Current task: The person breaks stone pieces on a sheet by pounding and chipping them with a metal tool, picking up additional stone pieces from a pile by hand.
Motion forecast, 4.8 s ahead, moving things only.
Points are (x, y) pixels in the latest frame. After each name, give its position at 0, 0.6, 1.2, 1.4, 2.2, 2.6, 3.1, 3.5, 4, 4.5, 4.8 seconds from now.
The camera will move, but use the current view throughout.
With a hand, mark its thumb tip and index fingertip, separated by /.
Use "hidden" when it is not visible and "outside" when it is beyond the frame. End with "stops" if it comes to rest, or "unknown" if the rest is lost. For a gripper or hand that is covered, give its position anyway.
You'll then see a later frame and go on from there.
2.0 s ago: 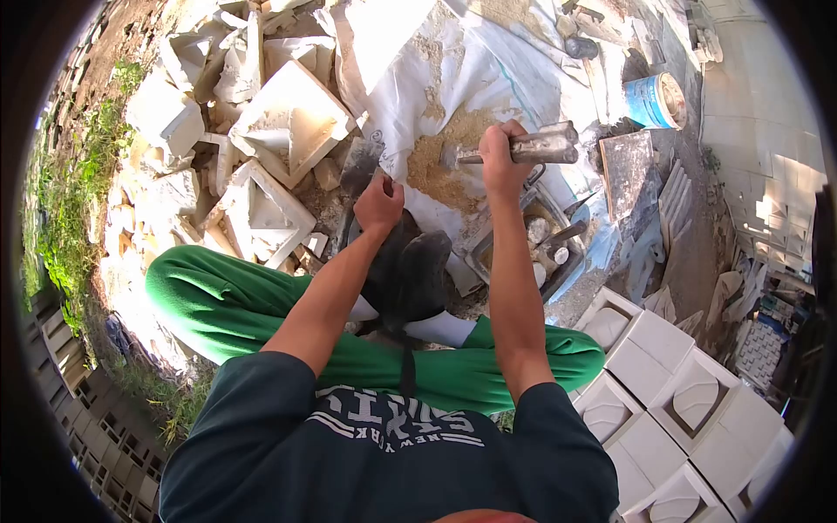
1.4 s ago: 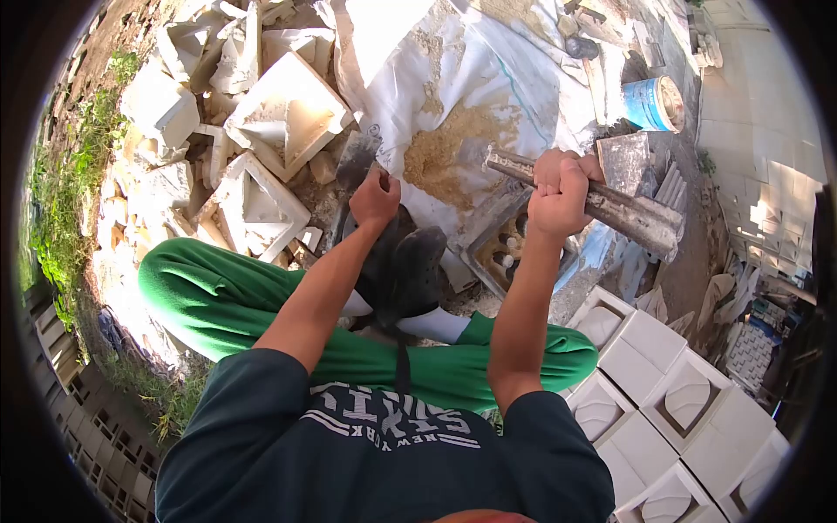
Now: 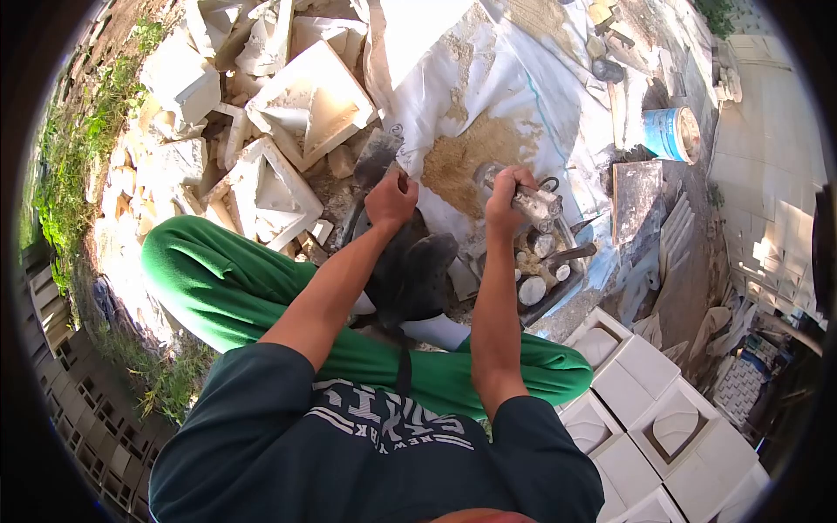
metal pounding tool: (519, 195) (549, 185) (540, 164) (561, 171) (523, 152) (589, 183) (592, 172) (568, 158) (569, 168) (564, 152) (514, 143)
white woven sack sheet: (479, 115) (483, 113) (498, 120) (501, 120) (502, 118) (497, 118) (495, 117) (492, 120) (490, 112) stops
right hand: (504, 171)/(501, 184) (543, 161)/(546, 184) (565, 133)/(563, 152) (573, 130)/(563, 160) (510, 123)/(515, 149) (576, 145)/(573, 179) (589, 134)/(583, 162) (572, 118)/(567, 146) (581, 145)/(578, 168) (571, 121)/(568, 145) (524, 111)/(525, 129)

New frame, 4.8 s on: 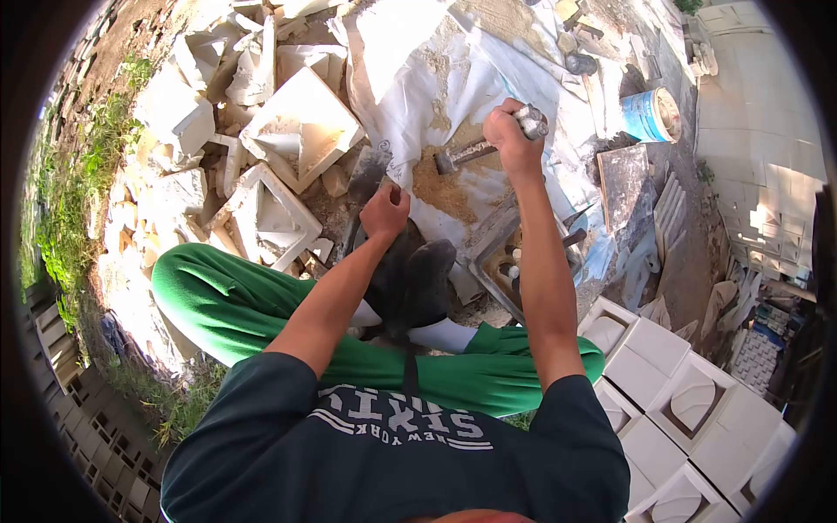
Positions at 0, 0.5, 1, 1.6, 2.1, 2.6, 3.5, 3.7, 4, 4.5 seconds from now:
metal pounding tool: (492, 141) (488, 144) (474, 159) (490, 159) (500, 148) (490, 161) (484, 175) (534, 174) (481, 174) (482, 163)
right hand: (497, 111)/(500, 127) (490, 115)/(493, 133) (473, 132)/(474, 151) (490, 137)/(497, 157) (506, 118)/(503, 135) (493, 132)/(490, 150) (487, 141)/(483, 158) (540, 140)/(534, 164) (480, 144)/(475, 161) (487, 124)/(483, 141)

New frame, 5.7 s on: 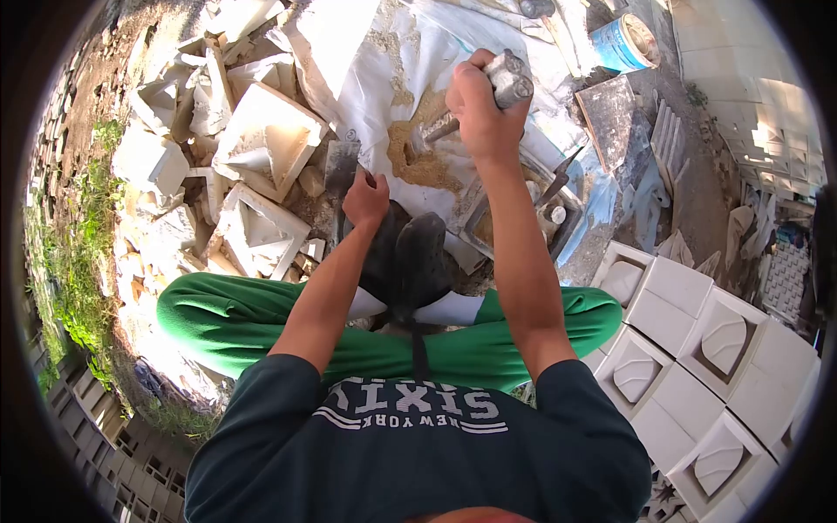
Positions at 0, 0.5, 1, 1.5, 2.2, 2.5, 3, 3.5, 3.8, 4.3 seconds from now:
metal pounding tool: (473, 107) (480, 114) (478, 159) (467, 186) (459, 145) (455, 141) (464, 136) (477, 117) (435, 132) (442, 122)
white woven sack sheet: (438, 89) (437, 88) (429, 96) (417, 96) (419, 93) (421, 97) (427, 94) (434, 94) (439, 87) (437, 87)
right hand: (458, 70)/(463, 96) (474, 79)/(478, 105) (496, 135)/(501, 157) (471, 166)/(466, 174) (463, 113)/(467, 133) (466, 100)/(471, 122) (470, 101)/(480, 121) (479, 81)/(491, 105) (429, 103)/(431, 120) (435, 107)/(437, 125)

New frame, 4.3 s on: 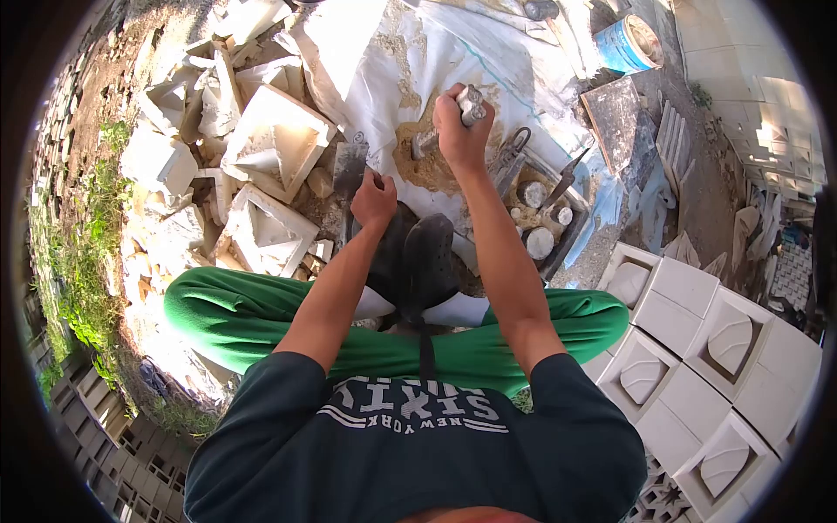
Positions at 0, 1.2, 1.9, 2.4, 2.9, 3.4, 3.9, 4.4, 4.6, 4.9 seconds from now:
metal pounding tool: (447, 123) (522, 188) (542, 239) (544, 213) (539, 214) (551, 198) (536, 215) stops
white woven sack sheet: (442, 89) (439, 111) (439, 107) (444, 101) (448, 102) (446, 104) (454, 102) stops
left hand: (386, 178)/(379, 183) (382, 178)/(374, 180) (401, 156)/(396, 157) (403, 157)/(407, 158) (404, 158)/(418, 156) (388, 161)/(390, 160) (431, 208)/(452, 198) (452, 147)/(470, 135) (451, 171)/(472, 158) (456, 164)/(476, 150)
right hand: (441, 108)/(443, 126) (541, 174)/(542, 192) (561, 228)/(555, 242) (567, 194)/(563, 203) (561, 195)/(557, 202) (574, 182)/(572, 195) (557, 212)/(552, 223) stops

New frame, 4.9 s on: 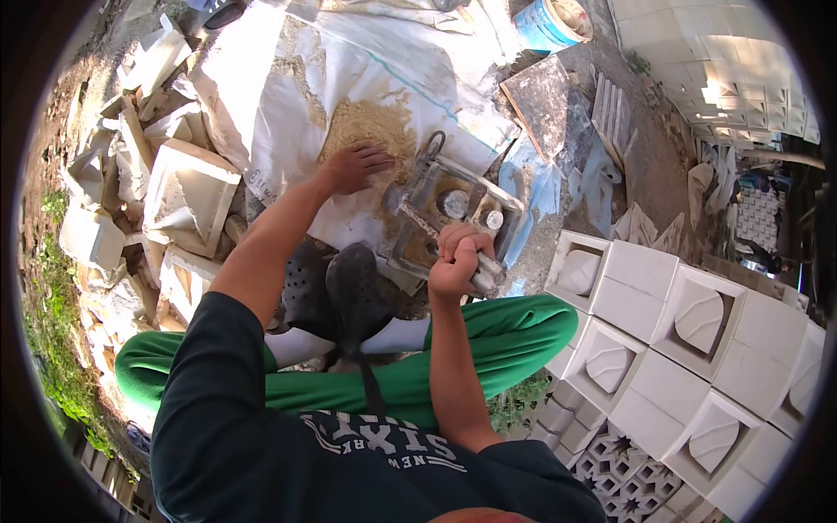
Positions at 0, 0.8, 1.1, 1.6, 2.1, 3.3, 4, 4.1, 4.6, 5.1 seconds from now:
left hand: (371, 185)/(390, 166) (389, 177)/(410, 169) (374, 166)/(390, 147) (362, 144)/(327, 151) (357, 156)/(318, 170) (394, 133)/(343, 140) (379, 161)/(331, 163) (391, 160)/(341, 152) (369, 194)/(381, 161) (367, 167)/(387, 138)

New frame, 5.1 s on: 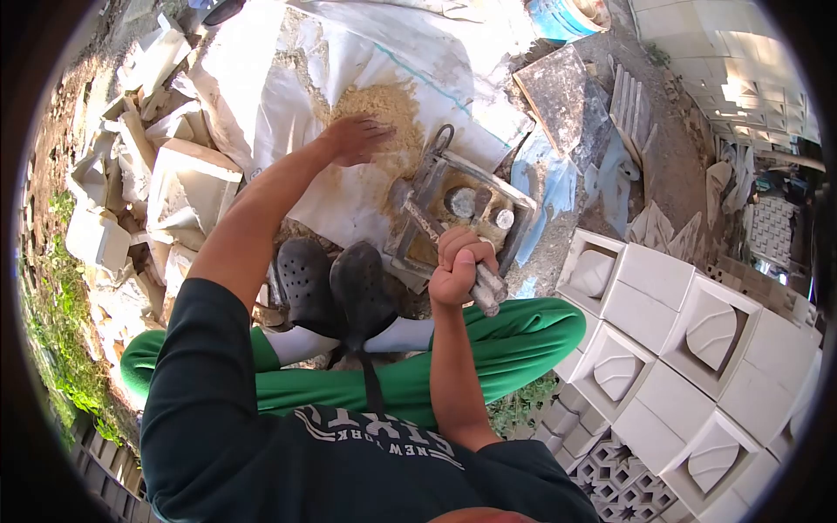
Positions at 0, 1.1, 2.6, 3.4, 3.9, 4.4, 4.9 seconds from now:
metal pounding tool: (452, 248) (453, 249) (339, 235) (302, 158) (306, 158) (305, 154) (322, 160)
left hand: (372, 162)/(393, 133) (351, 87)/(351, 86) (306, 213)/(290, 178) stops
right hand: (463, 248)/(459, 260) (463, 247)/(459, 258) (340, 186)/(364, 229) (288, 128)/(301, 149) (295, 125)/(304, 146) (289, 130)/(294, 153) (298, 126)/(300, 145)

